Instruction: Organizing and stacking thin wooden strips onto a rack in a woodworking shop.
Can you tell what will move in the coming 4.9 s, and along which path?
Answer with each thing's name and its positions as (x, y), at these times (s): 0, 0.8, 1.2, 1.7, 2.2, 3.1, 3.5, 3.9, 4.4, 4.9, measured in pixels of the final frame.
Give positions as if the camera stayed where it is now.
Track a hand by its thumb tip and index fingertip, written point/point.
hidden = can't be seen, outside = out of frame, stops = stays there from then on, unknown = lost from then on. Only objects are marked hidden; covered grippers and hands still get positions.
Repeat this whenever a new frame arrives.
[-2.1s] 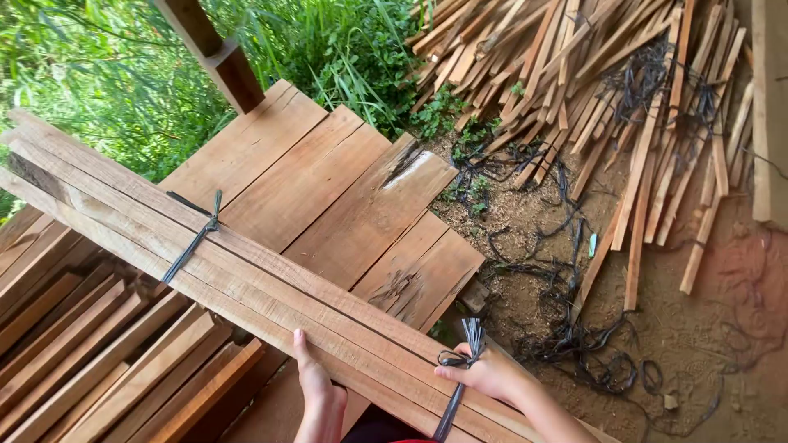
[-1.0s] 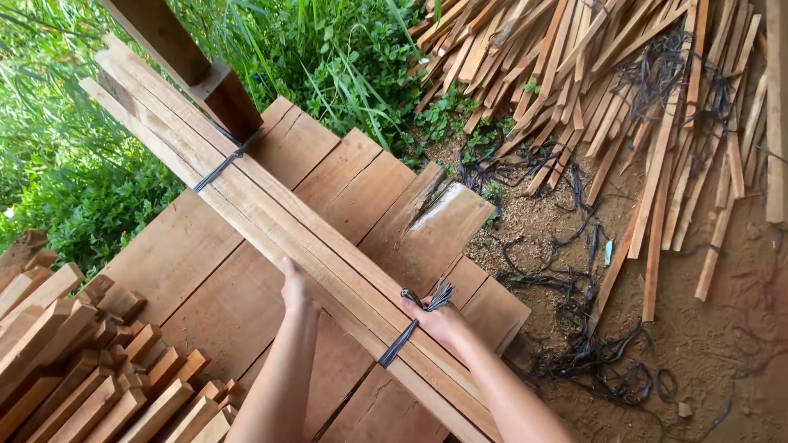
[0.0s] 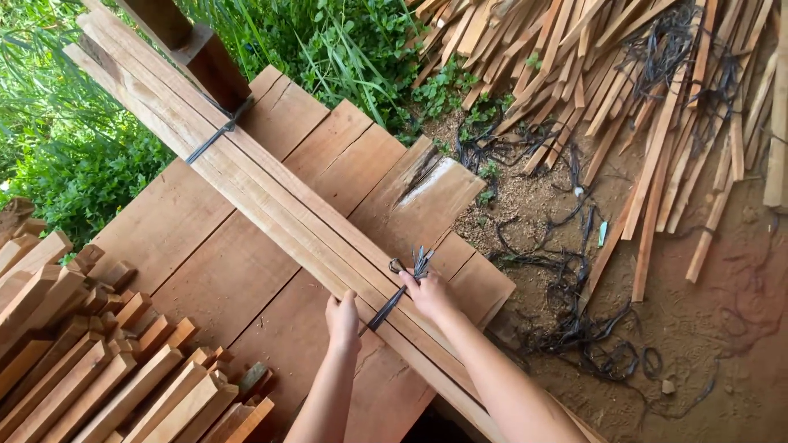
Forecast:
tied bundle of wooden strips: (320, 241) (330, 234) (335, 231) (345, 228) (345, 224) (341, 230) (331, 238) (299, 346) stops
left hand: (352, 292)/(348, 287) (384, 315)/(383, 308) (361, 292)/(349, 293) (319, 248)/(302, 239) (307, 235)/(303, 218) (339, 244)/(317, 245) (335, 272)/(305, 263) (287, 375)/(249, 363) outside outside
right hand: (402, 273)/(407, 272) (409, 297)/(431, 282) (415, 294)/(434, 280) (394, 337)/(420, 275) (397, 333)/(422, 267) (388, 315)/(430, 255) (396, 303)/(426, 255) (359, 363)/(379, 308) outside/(278, 433) outside

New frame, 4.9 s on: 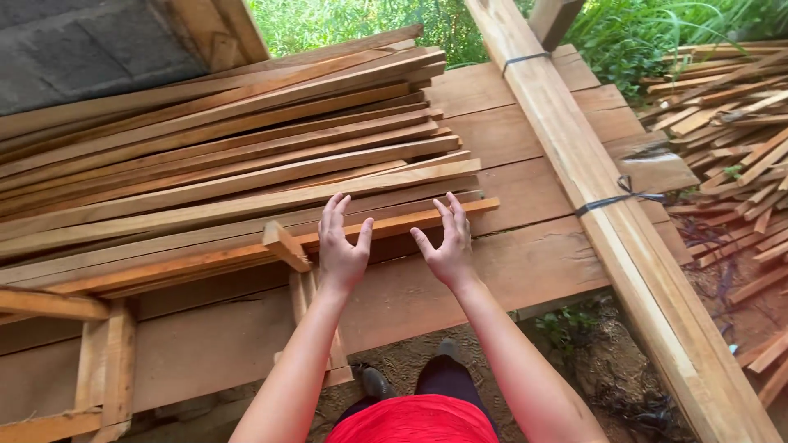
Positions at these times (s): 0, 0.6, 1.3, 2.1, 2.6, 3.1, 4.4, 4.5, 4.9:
orange wooden strip: (240, 256) (240, 256) (305, 254) (278, 247) (253, 271) (286, 316) (280, 308) (279, 309) (272, 310)
left hand: (369, 222)/(347, 198) (296, 248)/(280, 233) (204, 262)/(191, 246) (165, 257)/(157, 244) (126, 278)/(128, 264) (217, 324)/(208, 311) (228, 313)/(226, 302) stops
right hand: (413, 231)/(437, 200) (355, 237)/(365, 213) (241, 251)/(253, 228) (252, 243)/(258, 226) (182, 270)/(203, 241) (251, 318)/(257, 297) (260, 309)/(273, 289) stops

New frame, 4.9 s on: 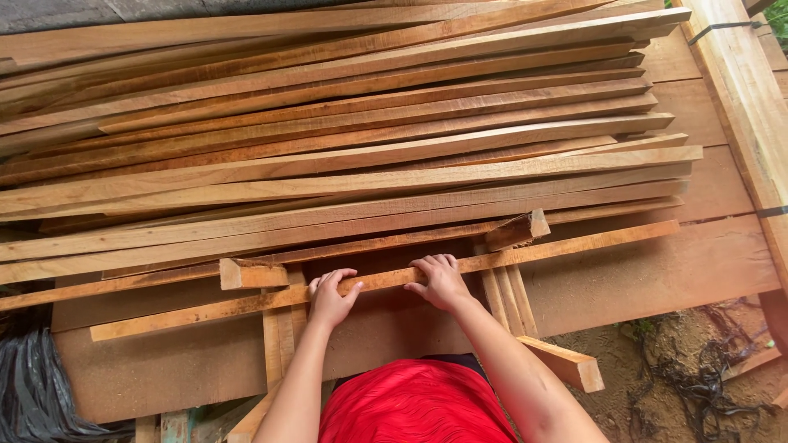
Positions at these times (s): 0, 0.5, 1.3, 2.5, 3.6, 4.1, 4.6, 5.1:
orange wooden strip: (388, 278) (390, 302) (400, 348) (402, 346) (409, 343) stops
long pale wooden strip: (363, 66) (363, 66) (363, 66) (363, 66) (363, 66) (363, 66) (363, 66) (383, 71)
left hand: (360, 285)/(353, 273) (361, 311)/(356, 299) (368, 357)/(354, 341) (379, 356)/(365, 336) (333, 200)/(314, 182) (316, 130)/(290, 102) (295, 98)/(276, 80) (293, 98)/(272, 69)
right hand: (407, 287)/(413, 264) (411, 310)/(417, 285) (425, 350)/(436, 323) (424, 347)/(444, 330) (418, 183)/(425, 176) (418, 118)/(433, 89) (435, 81)/(454, 52) (434, 79)/(446, 51)

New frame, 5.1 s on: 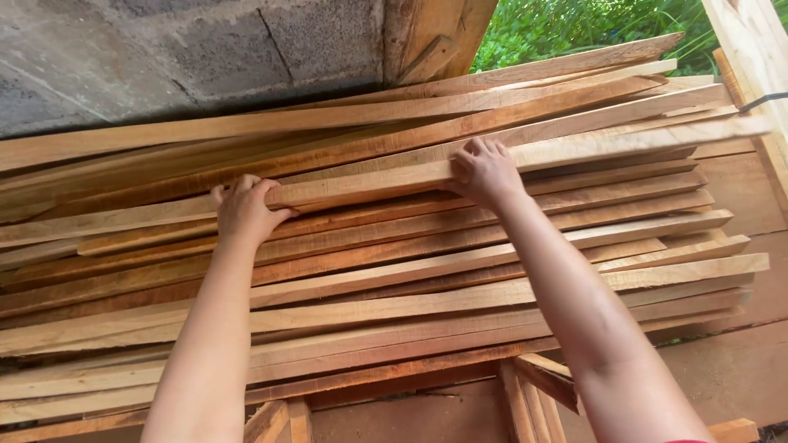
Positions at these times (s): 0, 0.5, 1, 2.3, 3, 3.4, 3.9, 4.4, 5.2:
reddish-brown wooden strip: (376, 230) (376, 230) (376, 230) hidden (374, 278) (369, 282) (378, 295) (404, 415) (397, 391)
yellowish wooden strip: (387, 186) (387, 186) (393, 183) hidden (403, 328) stops
long pale wooden strip: (388, 182) (396, 246) (396, 246) (386, 244) (380, 247) stops
left hand: (292, 210)/(271, 180) (300, 222)/(273, 190) (308, 234)/(278, 191) (289, 273)/(274, 251) (309, 330)/(297, 282) (326, 316)/(308, 274) (304, 309)/(307, 294) outside/(311, 435) (343, 417)/(332, 396)
right hand: (443, 187)/(455, 156) (458, 197)/(472, 166) (447, 201)/(465, 153) (472, 237)/(478, 225) (458, 319)/(461, 277) (424, 302)/(435, 259) (440, 301)/(442, 274) (504, 417)/(505, 390) (454, 396)/(456, 366)

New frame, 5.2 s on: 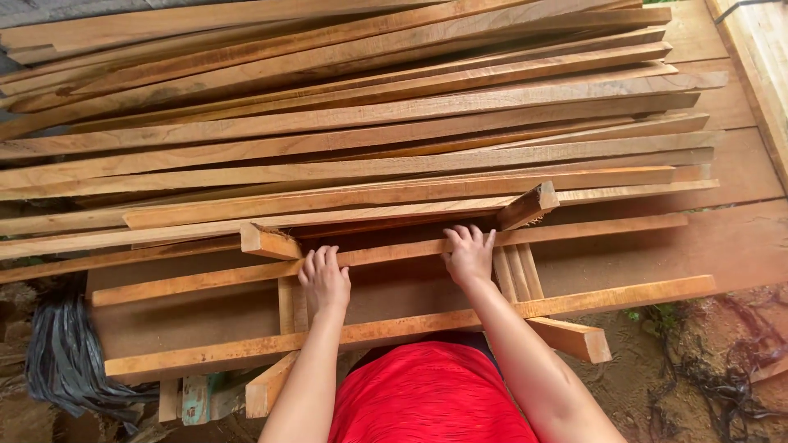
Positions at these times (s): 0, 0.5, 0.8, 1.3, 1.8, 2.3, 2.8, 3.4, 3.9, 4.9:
reddish-brown wooden strip: (394, 252) (399, 251) (401, 273) (403, 303) (403, 293) (406, 301) stops
left hand: (345, 267)/(336, 249) (401, 335)/(403, 316) (401, 331)/(401, 317) (397, 336)/(394, 312) (387, 336)/(391, 323) (388, 335)/(390, 323) (389, 335)/(391, 321) (385, 332)/(374, 296) (387, 337)/(375, 302) (391, 336)/(373, 295)
right hand: (444, 256)/(448, 230) (402, 259)/(408, 242) (411, 280)/(416, 263) (417, 307)/(425, 285) (408, 300)/(428, 288) (401, 314)/(408, 289) (412, 340)/(405, 287) (423, 328)/(407, 288) (425, 334)/(408, 295) (408, 308)/(421, 290)

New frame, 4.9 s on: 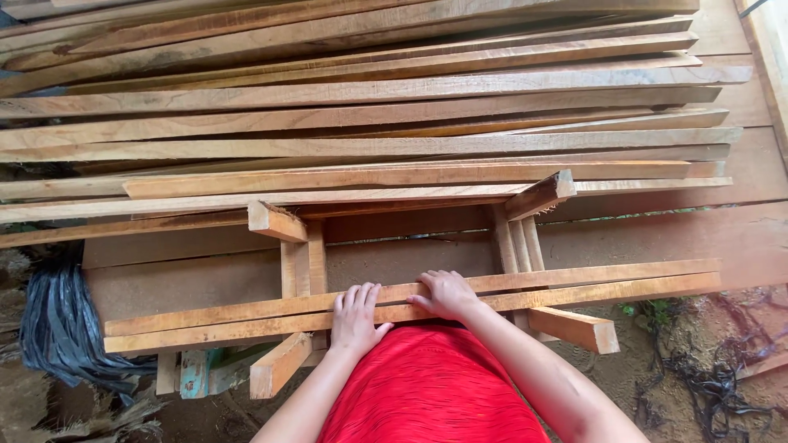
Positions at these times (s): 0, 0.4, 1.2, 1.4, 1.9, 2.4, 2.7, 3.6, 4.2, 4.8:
orange wooden strip: (412, 311) (414, 309) (407, 282) (405, 259) (410, 251) stops
reddish-brown wooden strip: (410, 292) (412, 283) (407, 268) (405, 244) (410, 236) stops
yellowish wooden strip: (408, 177) (408, 177) (408, 177) (408, 177) (408, 177) (412, 186) (415, 165) (410, 284) (409, 300) (401, 315)
left hand: (391, 324)/(375, 282) (391, 324)/(373, 278) (378, 297)/(368, 259) (377, 274)/(366, 241) (384, 212)/(380, 204) (365, 212)/(355, 192) (367, 187)/(357, 167) (373, 300)/(373, 278) (370, 314)/(364, 295) (364, 321)/(352, 304)
right hand: (410, 297)/(423, 280) (412, 293)/(423, 275) (413, 297)/(415, 255) (411, 273)/(412, 230) (437, 196)/(450, 170) (442, 203)/(449, 183) (453, 183)/(462, 165) (434, 293)/(440, 274) (431, 300)/(445, 278) (421, 317)/(447, 299)

